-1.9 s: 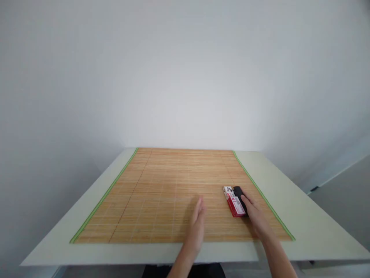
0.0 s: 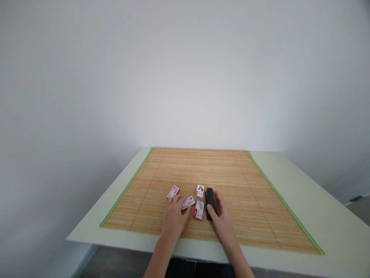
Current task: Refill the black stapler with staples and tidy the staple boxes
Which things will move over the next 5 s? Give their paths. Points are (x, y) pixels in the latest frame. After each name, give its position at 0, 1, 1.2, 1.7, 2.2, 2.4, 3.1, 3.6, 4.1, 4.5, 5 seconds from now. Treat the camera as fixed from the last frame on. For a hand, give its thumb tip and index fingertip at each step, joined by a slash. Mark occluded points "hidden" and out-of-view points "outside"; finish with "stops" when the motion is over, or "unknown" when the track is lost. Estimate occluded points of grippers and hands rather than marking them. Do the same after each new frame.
black stapler: (210, 203) (211, 204) (210, 204) (198, 201) (210, 202) stops
small white staple box with black print: (200, 191) (199, 188) (194, 173) stops
red and white staple box: (188, 202) (175, 201) stops
red and white staple box: (199, 210) (201, 217) (201, 219) (199, 224) (196, 224) (196, 224) (196, 224) (199, 223) (201, 222) (200, 222) (195, 222)
left hand: (189, 206)/(188, 197) (198, 204)/(205, 195) (198, 207)/(199, 197) (198, 221)/(197, 207) (195, 222)/(193, 205) (195, 223)/(193, 205) (192, 231)/(195, 220) (192, 231)/(191, 219) (191, 225)/(188, 207) (193, 229)/(189, 206) (188, 230)/(190, 218)
right hand: (210, 205)/(215, 192) (211, 208)/(213, 195) (212, 210)/(210, 196) (199, 206)/(194, 199) (229, 202)/(228, 198) (231, 202)/(228, 200) (206, 228)/(205, 227) (210, 231)/(205, 219) (204, 214)/(202, 205) (195, 204)/(195, 204) (196, 216)/(195, 218)

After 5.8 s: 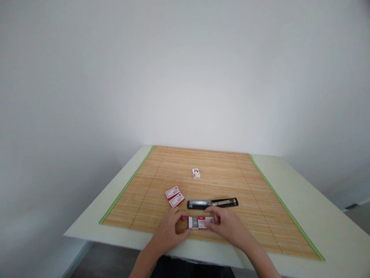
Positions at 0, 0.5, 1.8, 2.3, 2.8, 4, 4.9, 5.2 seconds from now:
black stapler: (212, 204) (212, 204) (213, 209) (215, 213) (216, 212) (216, 213) (211, 213) (185, 213)
small white staple box with black print: (196, 173) (196, 173) (196, 173) (196, 173) (196, 173) (196, 173) (168, 186) (165, 184)
red and white staple box: (172, 192) (172, 192) (172, 192) (172, 192) (158, 189) hidden hidden (156, 188)
red and white staple box: (177, 200) (177, 200) (177, 200) (177, 200) hidden hidden hidden (154, 196)
red and white staple box: (202, 222) (202, 222) (203, 222) (199, 218) (172, 199) hidden hidden (151, 205)
left hand: (186, 230)/(190, 219) (194, 229)/(195, 219) (192, 222)/(192, 210) (200, 221)/(203, 210) (175, 198)/(174, 186) (167, 193)/(169, 182) (167, 189)/(173, 181) (151, 188)/(152, 182)
right hand: (209, 224)/(206, 214) (213, 229)/(210, 221) (209, 202)/(208, 193) (215, 207)/(217, 197) (216, 207)/(216, 200) (215, 207)/(217, 200) (214, 207)/(212, 201) (187, 207)/(187, 199)

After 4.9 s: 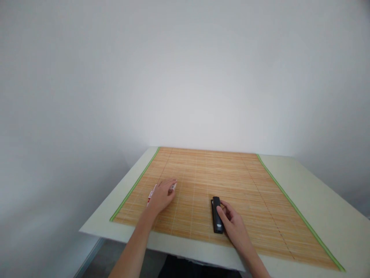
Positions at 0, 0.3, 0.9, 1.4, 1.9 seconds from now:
black stapler: (217, 215) (191, 213) (174, 197) stops
red and white staple box: hidden (158, 204) (160, 205) (161, 207) (162, 210)
left hand: (173, 190)/(178, 181) (158, 188)/(159, 182) (160, 190)/(161, 183) (159, 191)/(161, 187) (161, 193)/(162, 189)
right hand: (220, 208)/(218, 202) (193, 207)/(192, 199) (176, 193)/(177, 195) stops

